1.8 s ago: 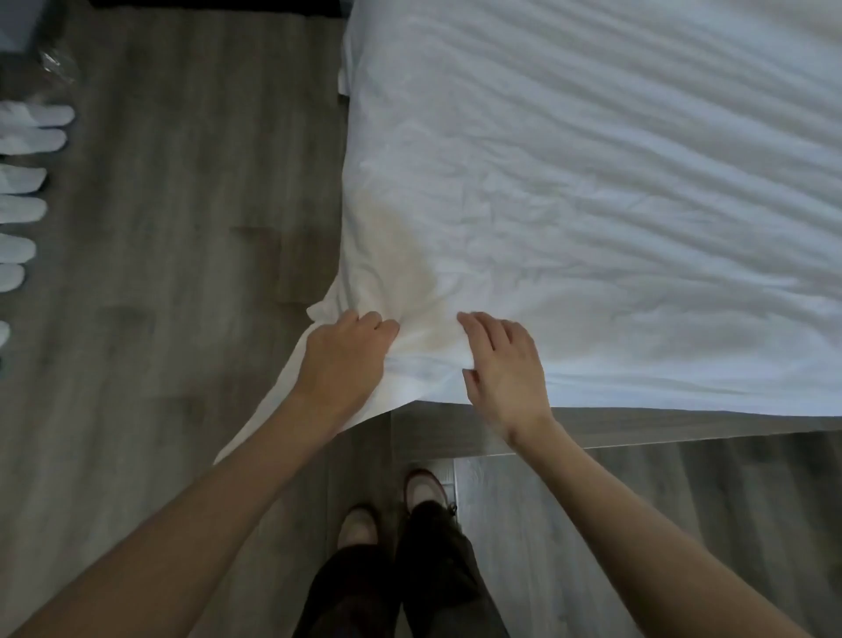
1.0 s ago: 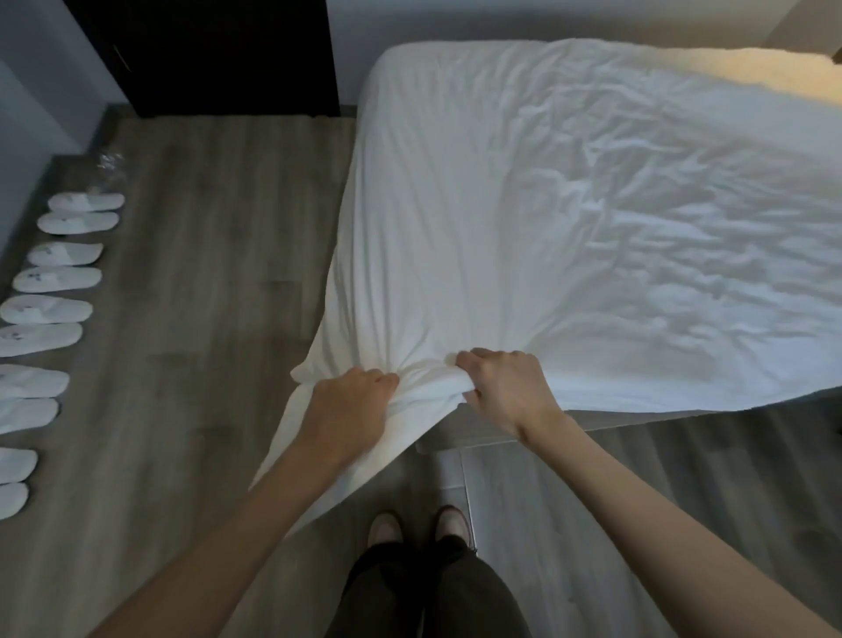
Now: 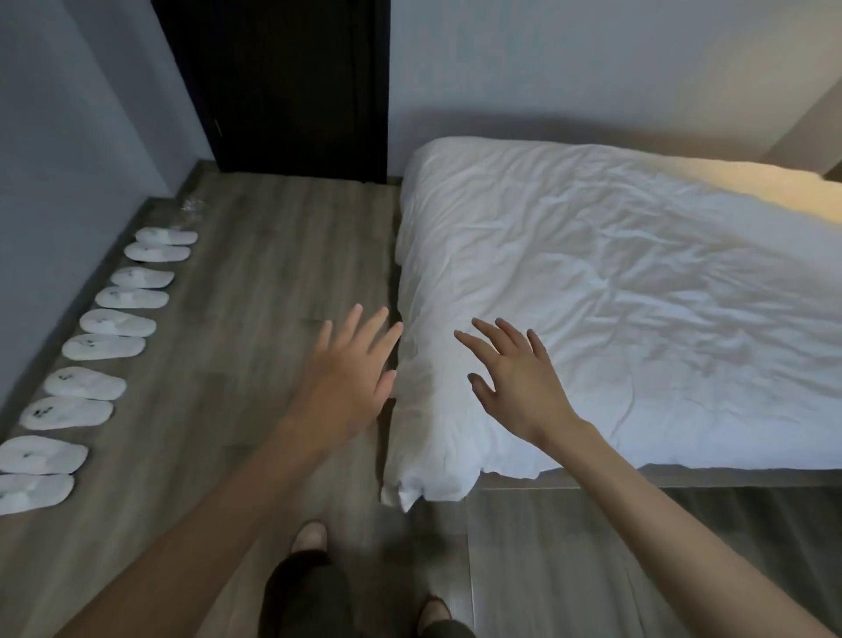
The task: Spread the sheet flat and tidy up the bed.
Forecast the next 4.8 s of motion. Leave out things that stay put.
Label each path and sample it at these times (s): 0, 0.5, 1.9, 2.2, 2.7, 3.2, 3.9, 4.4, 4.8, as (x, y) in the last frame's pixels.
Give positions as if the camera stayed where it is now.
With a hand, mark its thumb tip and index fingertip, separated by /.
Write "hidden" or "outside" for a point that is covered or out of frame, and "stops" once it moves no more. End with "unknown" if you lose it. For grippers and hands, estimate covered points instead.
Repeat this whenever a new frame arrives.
left hand: (390, 370)/(394, 327) (266, 176)/(276, 128) outside outside outside (627, 15)/(645, 12) (753, 43)/(773, 42) (819, 84)/(835, 88) outside
right hand: (473, 372)/(459, 328) (348, 215)/(347, 169) outside (466, 2)/outside (531, 17)/(552, 7) (610, 21)/(632, 16) (743, 59)/(766, 57) (802, 94)/(821, 99) (829, 117)/outside

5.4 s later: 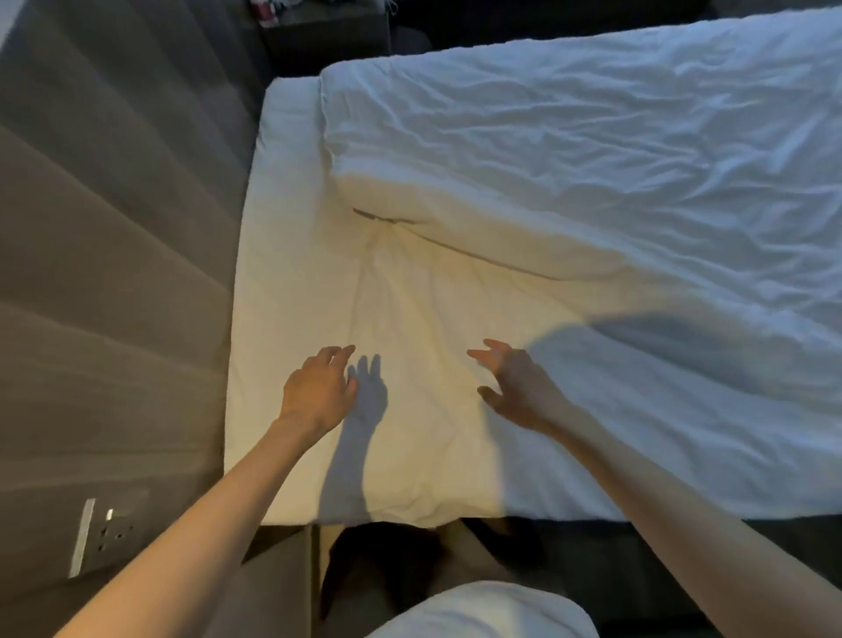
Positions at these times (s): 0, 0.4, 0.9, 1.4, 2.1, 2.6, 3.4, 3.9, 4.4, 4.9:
white duvet: (658, 210) (658, 210) (629, 287) (660, 297) (663, 330) (631, 276) (681, 206) (630, 181) (578, 147) (549, 189)
left hand: (351, 370)/(348, 341) (361, 389)/(346, 364) (375, 404)/(346, 369) (363, 471)/(375, 475) (319, 561)/(353, 550) (384, 491)/(396, 461) (420, 234)/(410, 245) (369, 218)/(368, 229) (329, 166)/(332, 179) (355, 229)/(353, 238)
right hand: (480, 387)/(472, 348) (434, 487)/(438, 432) (464, 497)/(454, 473) (521, 547)/(506, 547) (509, 632)/(494, 635) (546, 451)/(535, 454) (588, 347)/(583, 333) (575, 273)/(565, 276) (526, 158)/(518, 156) (493, 230)/(491, 210)

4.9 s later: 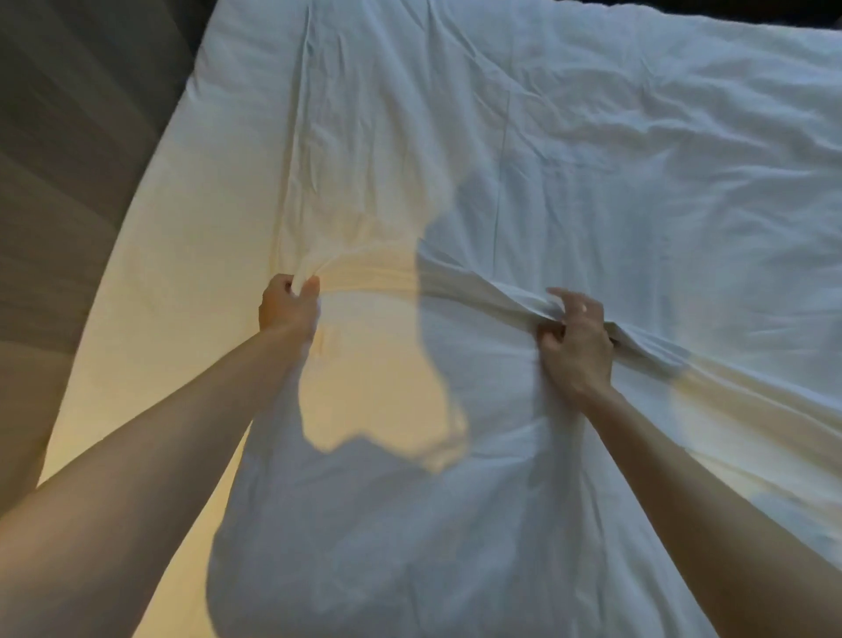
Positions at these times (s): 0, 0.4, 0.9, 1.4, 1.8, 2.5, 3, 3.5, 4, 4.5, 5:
white duvet: (645, 263) (724, 279) outside stops
left hand: (311, 276)/(306, 290) (370, 309)/(347, 266) outside/(653, 476) unknown
right hand: (549, 330)/(550, 290) (550, 354)/(545, 288) outside unknown

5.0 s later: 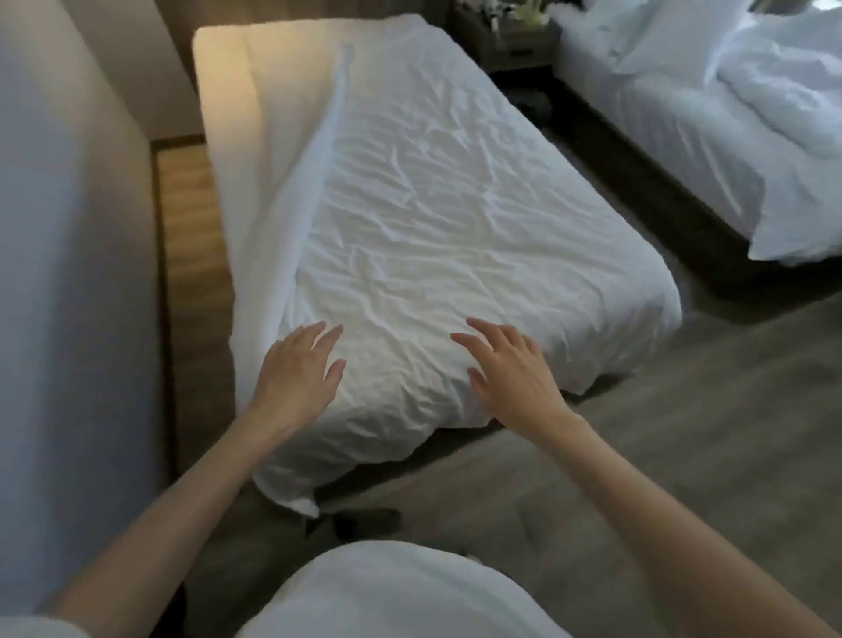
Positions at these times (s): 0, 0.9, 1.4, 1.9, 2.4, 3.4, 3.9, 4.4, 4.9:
white duvet: (421, 197) (421, 197) (421, 197) (292, 232) (304, 198) (457, 169) (489, 206) (563, 193) (590, 188)
left hand: (344, 355)/(338, 321) (155, 371)/(141, 359) (205, 354)/(191, 350) (255, 358)/(241, 358) (263, 377)/(254, 364) (423, 386)/(409, 384) (491, 412)/(474, 391) (607, 364)/(588, 345) (680, 335)/(655, 326)
right hand: (469, 369)/(454, 331) (248, 328)/(227, 317) (238, 322)/(217, 304) (253, 340)/(241, 328) (270, 329)/(261, 331) (469, 278)/(449, 283) (476, 352)/(458, 356) (579, 302)/(575, 304) (684, 283)/(660, 280)

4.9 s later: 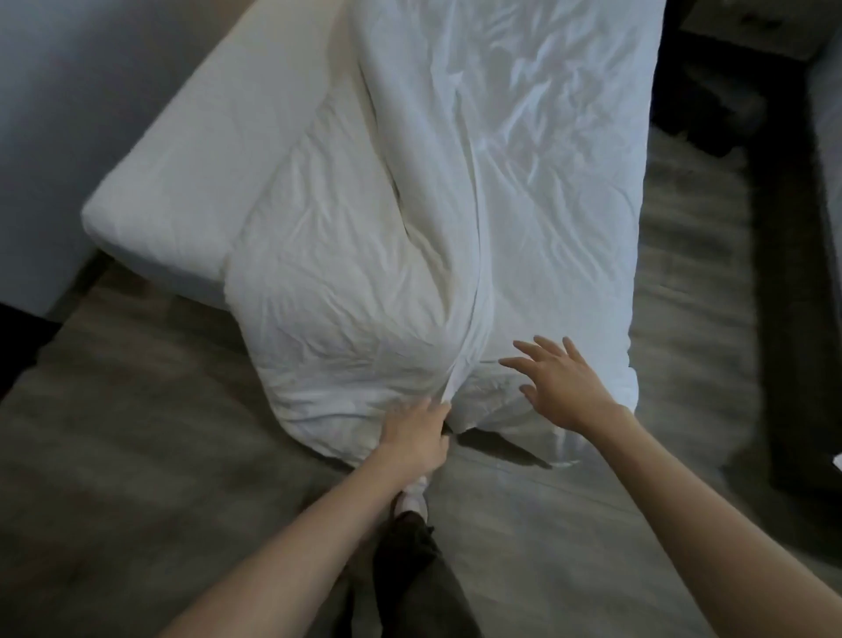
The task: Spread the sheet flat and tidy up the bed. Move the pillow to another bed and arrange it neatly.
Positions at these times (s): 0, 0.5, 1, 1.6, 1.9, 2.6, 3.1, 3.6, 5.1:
white duvet: (474, 158) (459, 120) stops
left hand: (446, 432)/(446, 401) (463, 402)/(475, 338) (757, 406)/(784, 322) outside outside outside outside outside outside
right hand: (519, 380)/(497, 352) (555, 436)/(546, 379) (828, 460)/(840, 389) outside outside outside outside outside outside

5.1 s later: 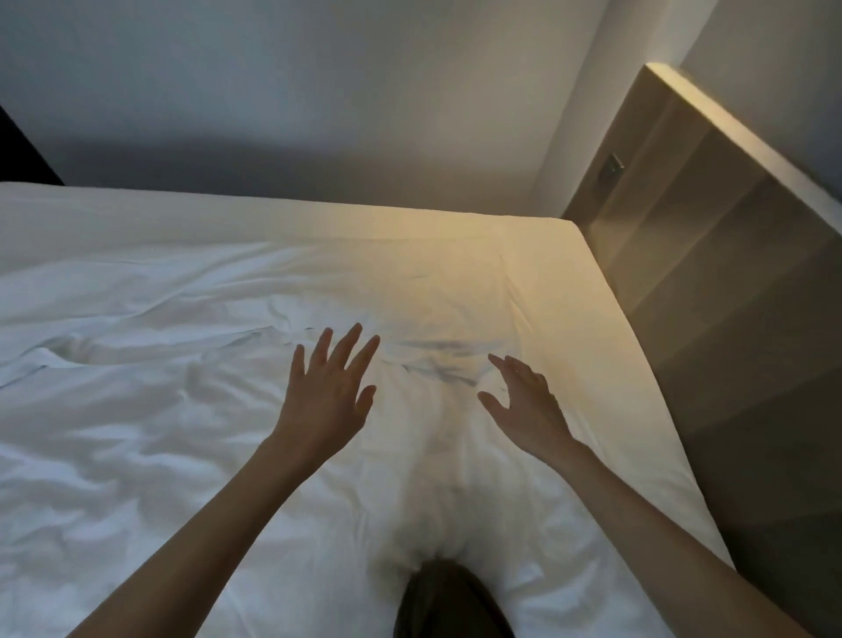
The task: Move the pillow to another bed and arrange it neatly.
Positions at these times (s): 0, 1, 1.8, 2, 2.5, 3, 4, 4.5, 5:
white duvet: (171, 434) (352, 344) (379, 354) (365, 352) (385, 346) (415, 339) (425, 348) (429, 353) (438, 369)
left hand: (369, 392)/(371, 341) (416, 344)/(419, 320) (444, 350)/(441, 332) (407, 346)/(398, 322) (420, 330)/(410, 312) (439, 326)/(431, 309) (455, 332)/(447, 315) (488, 365)/(486, 348) (500, 384)/(502, 367)
right hand: (481, 391)/(491, 353) (475, 323)/(489, 302) (548, 378)/(548, 355) (467, 336)/(466, 312) (504, 309)/(517, 295) (505, 298)/(521, 278) (520, 321)/(525, 306) (562, 373)/(582, 381) (579, 397)/(594, 387)

